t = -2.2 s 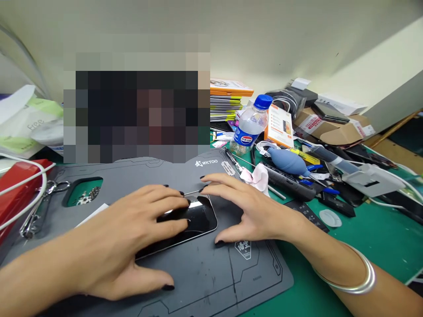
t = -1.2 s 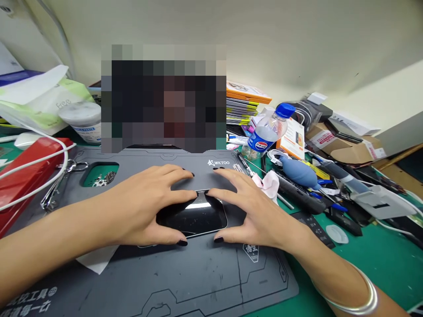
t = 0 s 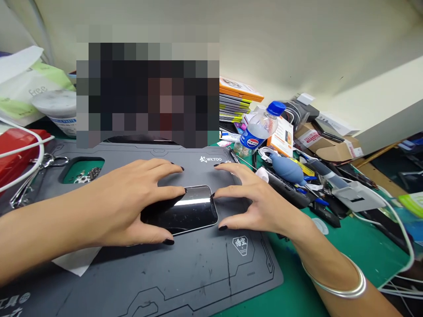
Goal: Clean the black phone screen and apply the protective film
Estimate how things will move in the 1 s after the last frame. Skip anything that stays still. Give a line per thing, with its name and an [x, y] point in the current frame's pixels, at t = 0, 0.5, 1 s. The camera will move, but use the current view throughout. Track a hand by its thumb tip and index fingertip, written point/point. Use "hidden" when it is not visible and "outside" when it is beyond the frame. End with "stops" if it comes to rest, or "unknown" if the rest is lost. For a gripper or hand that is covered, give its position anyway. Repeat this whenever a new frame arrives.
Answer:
right hand: [216, 223]/[214, 201] [218, 231]/[216, 211] [222, 234]/[225, 211]

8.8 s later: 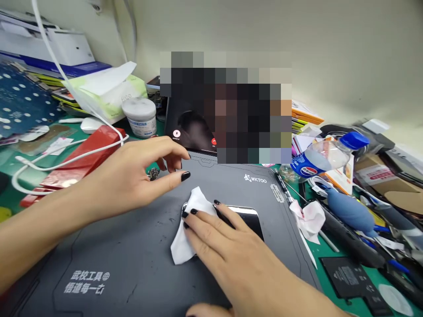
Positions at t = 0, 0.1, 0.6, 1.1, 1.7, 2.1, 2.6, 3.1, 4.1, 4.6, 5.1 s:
white cleaning cloth: [190, 225] [188, 220] [192, 229] [221, 228] [188, 228] [206, 233] [203, 241] [218, 230] [262, 225] stops
left hand: [177, 170]/[183, 167] [177, 171]/[183, 168] [178, 174]/[184, 170] [180, 174]/[189, 160] [177, 172]/[188, 146] [177, 172]/[187, 148] [178, 175]/[189, 155] [180, 173]/[187, 155] [175, 251]/[197, 220] unknown
right hand: [181, 308]/[180, 228] [181, 307]/[179, 229] [188, 313]/[183, 232] [214, 298]/[214, 230] outside/[181, 240] outside/[194, 239] outside/[192, 244] [195, 298]/[205, 237] [276, 226]/[273, 219] unknown

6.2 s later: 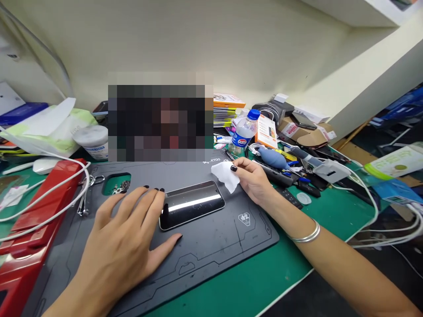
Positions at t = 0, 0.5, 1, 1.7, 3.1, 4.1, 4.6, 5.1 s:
white cleaning cloth: [225, 175] [223, 178] [225, 187] [223, 186] [235, 171] [234, 179] [233, 180] [232, 170]
left hand: [172, 223]/[164, 195] [166, 227]/[167, 194] [157, 222]/[164, 197] [166, 205]/[161, 185] [163, 223]/[168, 200] [165, 222]/[170, 204] [165, 216]/[169, 196] [169, 218]/[170, 198]
right hand: [229, 162]/[229, 166] [228, 163]/[224, 162] [231, 165]/[234, 173] [226, 169]/[224, 171] [228, 171]/[231, 179] [236, 157]/[234, 171] [234, 167]/[232, 168] [215, 204]/[207, 184]

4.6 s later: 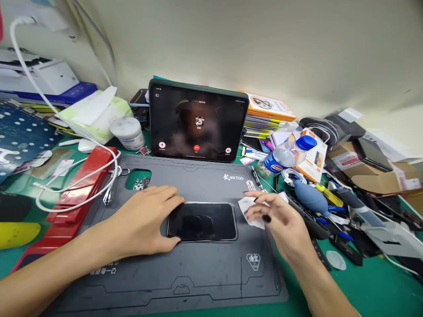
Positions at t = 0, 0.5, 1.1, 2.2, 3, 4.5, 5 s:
white cleaning cloth: [252, 211] [254, 200] stops
left hand: [172, 230]/[180, 210] [175, 235]/[181, 213] [172, 239]/[172, 214] [172, 239]/[169, 213] [173, 239]/[169, 215] [164, 243]/[171, 213] [166, 240]/[175, 208]
right hand: [259, 212]/[255, 206] [224, 239]/[222, 216] [224, 232]/[217, 214] [226, 227]/[219, 216] [230, 228]/[218, 220] stops

